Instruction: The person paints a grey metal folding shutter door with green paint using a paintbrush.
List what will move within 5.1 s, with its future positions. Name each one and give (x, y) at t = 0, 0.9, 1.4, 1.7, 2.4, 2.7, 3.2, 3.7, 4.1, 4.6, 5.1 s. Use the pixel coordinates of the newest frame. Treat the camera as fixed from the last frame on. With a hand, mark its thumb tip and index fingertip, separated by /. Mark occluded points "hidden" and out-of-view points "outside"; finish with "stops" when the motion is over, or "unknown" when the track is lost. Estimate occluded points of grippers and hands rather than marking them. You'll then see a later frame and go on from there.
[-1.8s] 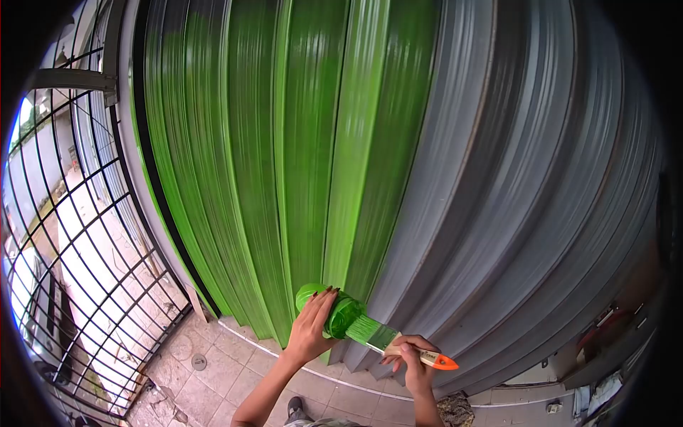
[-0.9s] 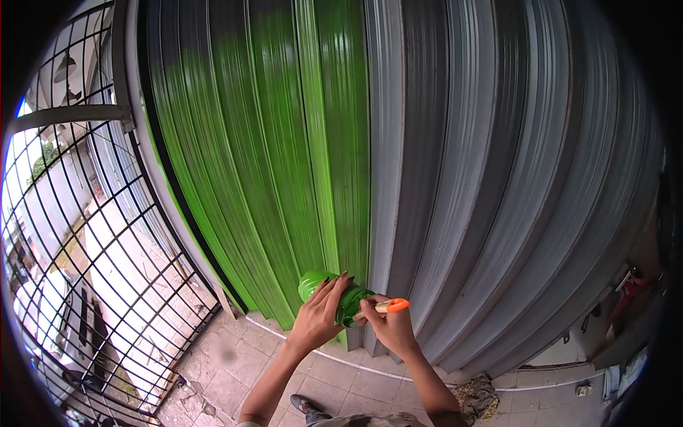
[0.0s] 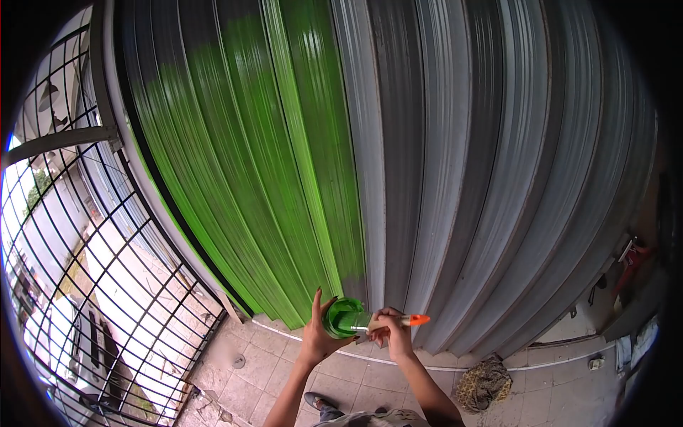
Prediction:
paintbrush with orange-tipped handle: (379, 322) (364, 307) (360, 310) (356, 294) (357, 301) (360, 315) (357, 314) (355, 299) (350, 308) (347, 319) (338, 277)
plastic jar of green paint: (343, 318) (327, 313) (311, 327) (311, 326) (312, 331) (311, 335) (310, 332) (308, 335) (307, 334) (301, 331) (297, 326)
left hand: (355, 338)/(319, 289) (333, 327)/(316, 294) (313, 339)/(301, 308) (314, 337)/(303, 306) (315, 343)/(304, 310) (312, 347)/(303, 315) (312, 345)/(302, 311) (310, 347)/(300, 313) (308, 347)/(299, 313) (304, 344)/(293, 310) (301, 338)/(288, 307)
right hand: (381, 315)/(376, 319) (367, 310)/(363, 310) (362, 309)/(359, 307) (358, 293)/(354, 290) (359, 301)/(355, 299) (362, 313)/(359, 312) (360, 314)/(356, 313) (358, 298)/(352, 297) (351, 306)/(348, 304) (349, 318)/(347, 315) (340, 276)/(333, 276)

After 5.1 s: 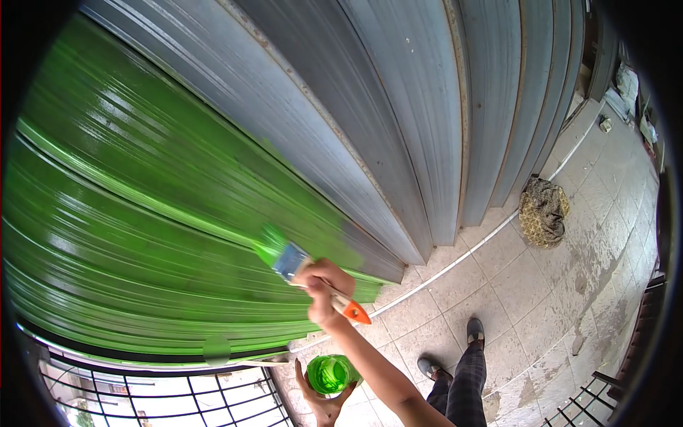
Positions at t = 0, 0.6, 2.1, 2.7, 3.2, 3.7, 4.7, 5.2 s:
paintbrush with orange-tipped handle: (309, 275) (330, 277) (429, 306) (414, 335) (414, 332) (402, 280) (377, 243) (364, 229)
plastic jar of green paint: (333, 374) (341, 372) (364, 340) (370, 321) (373, 322) (372, 308) (360, 339) (362, 341)
left hand: (355, 385)/(297, 361) (363, 385)/(306, 358) (384, 350)/(328, 323) (394, 332)/(365, 310) (395, 332)/(357, 312) (390, 317)/(330, 293) (375, 352)/(319, 324) (379, 355)/(322, 326)
right hand: (311, 274)/(301, 281) (335, 274)/(320, 274) (425, 305)/(429, 297) (402, 338)/(407, 328) (399, 333)/(406, 322) (403, 277)/(396, 272) (381, 238)/(374, 241) (359, 225)/(354, 226)

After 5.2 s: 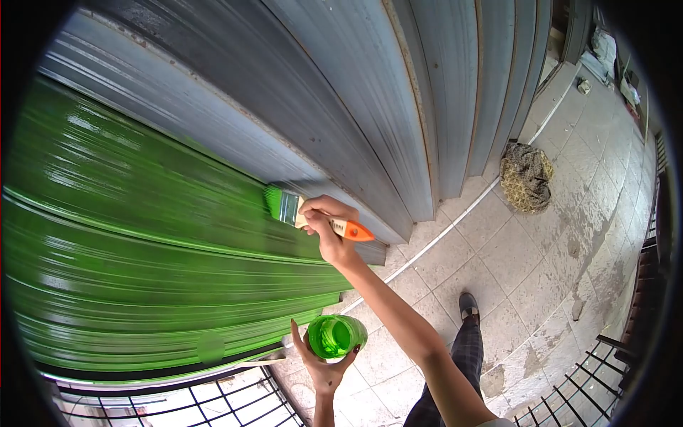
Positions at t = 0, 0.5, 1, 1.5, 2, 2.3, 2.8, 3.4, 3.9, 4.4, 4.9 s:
paintbrush with orange-tipped handle: (314, 216) (335, 231) (342, 234) (311, 223) (356, 244) (292, 222) (372, 253) (368, 251) (433, 419) hidden hidden
plastic jar of green paint: (336, 336) (336, 338) (328, 340) (330, 343) (330, 347) (329, 346) (327, 344) (324, 347) (273, 377) outside hidden
left hand: (357, 349)/(291, 324) (355, 351)/(291, 326) (347, 353)/(283, 327) (350, 356)/(287, 329) (350, 359)/(285, 333) (351, 358)/(285, 332) (346, 357)/(282, 331) (348, 360)/(276, 332) (319, 388)/(200, 350) outside unknown
right hand: (308, 212)/(303, 214) (330, 225)/(327, 225) (344, 230)/(339, 231) (315, 216)/(307, 220) (358, 234)/(352, 238) (293, 215)/(282, 219) (370, 243)/(366, 246) (368, 243)/(364, 245) (434, 420)/(426, 392) unknown

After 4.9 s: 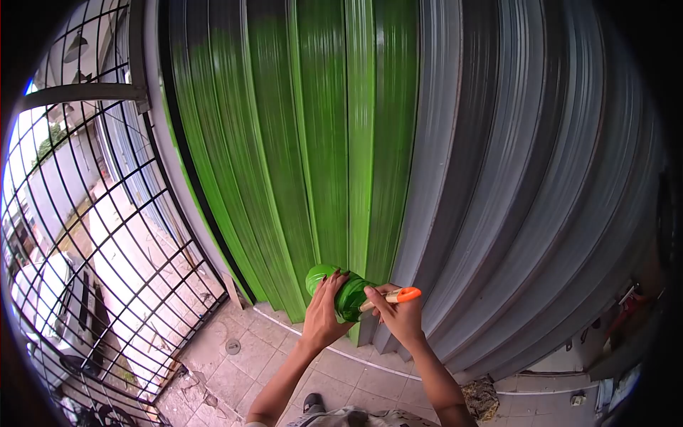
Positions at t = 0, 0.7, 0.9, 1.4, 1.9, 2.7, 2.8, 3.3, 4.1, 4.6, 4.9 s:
paintbrush with orange-tipped handle: (376, 302) (382, 308) (384, 311) (397, 313) (403, 320) (376, 333) (377, 329) (372, 341) (375, 321) (369, 335) (368, 325)
plastic jar of green paint: (339, 291) (350, 304) (354, 307) (368, 312) (367, 312) (356, 331) (356, 329) (343, 338) (342, 344) stops
left hand: (356, 314)/(340, 275) (365, 324)/(353, 281) (370, 327)/(360, 283) (372, 328)/(343, 276) (374, 331)/(344, 283) (363, 339)/(343, 317) (361, 338)/(341, 317) (349, 346)/(330, 326) (346, 352)/(327, 332) stops
right hand: (368, 291)/(369, 298) (372, 299)/(375, 306) (373, 302)/(378, 310) (386, 304)/(388, 317) (411, 316)/(405, 318) (380, 335)/(378, 335) (381, 331)/(379, 331) (375, 338)/(372, 339) (377, 316)/(374, 316) (370, 331)/(367, 331) (369, 323)/(367, 323)

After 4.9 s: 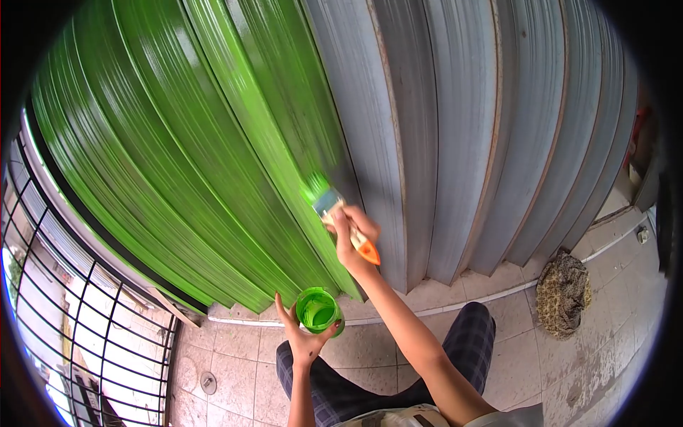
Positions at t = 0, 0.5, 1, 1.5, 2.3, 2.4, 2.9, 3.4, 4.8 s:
paintbrush with orange-tipped handle: (340, 220) (342, 210) (338, 224) (368, 285) (365, 210) (370, 153) (373, 243) (378, 239) (361, 304)
plastic jar of green paint: (319, 312) (319, 320) (321, 326) (322, 329) (323, 326) (323, 326) (325, 326) (326, 326) (331, 314)
left hand: (335, 324)/(276, 295) (335, 333)/(276, 301) (336, 338)/(277, 305) (338, 341)/(278, 307) (337, 337)/(278, 304) (337, 336)/(277, 303) (339, 337)/(280, 303) (338, 338)/(278, 305) (348, 325)/(311, 291)
right hand: (339, 211)/(336, 215) (338, 202)/(335, 208) (332, 211)/(326, 217) (365, 276)/(362, 281) (363, 192)/(355, 196) (370, 134)/(355, 141) (371, 232)/(366, 238) (377, 232)/(372, 235) (350, 302)/(351, 305)

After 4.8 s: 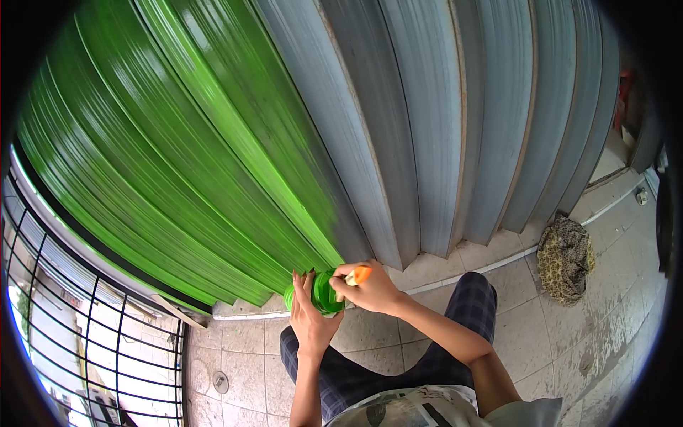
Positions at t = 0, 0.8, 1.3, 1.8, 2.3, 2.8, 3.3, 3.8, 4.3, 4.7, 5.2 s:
paintbrush with orange-tipped handle: (345, 282) (346, 282) (350, 280) (352, 281) (360, 258) (353, 177) (337, 124) (342, 151) (364, 218) (308, 64) (376, 250)
plastic jar of green paint: (317, 295) (320, 293) (321, 293) (322, 290) (330, 279) (331, 280) (329, 294) (325, 297) (321, 299) (321, 301) (318, 304)
left hand: (338, 305)/(293, 273) (341, 306)/(297, 269) (342, 306)/(300, 266) (342, 304)/(302, 263) (346, 291)/(282, 261) (342, 289)/(281, 262) (340, 303)/(280, 275) unknown
right hand: (332, 280)/(335, 284) (336, 284)/(341, 285) (339, 281)/(342, 282) (341, 283)/(342, 284) (352, 251)/(350, 261) (352, 167)/(346, 176) (334, 105)/(324, 114) (334, 134)/(328, 141) (359, 200)/(355, 208) (304, 45)/(294, 57) (374, 241)/(371, 244)

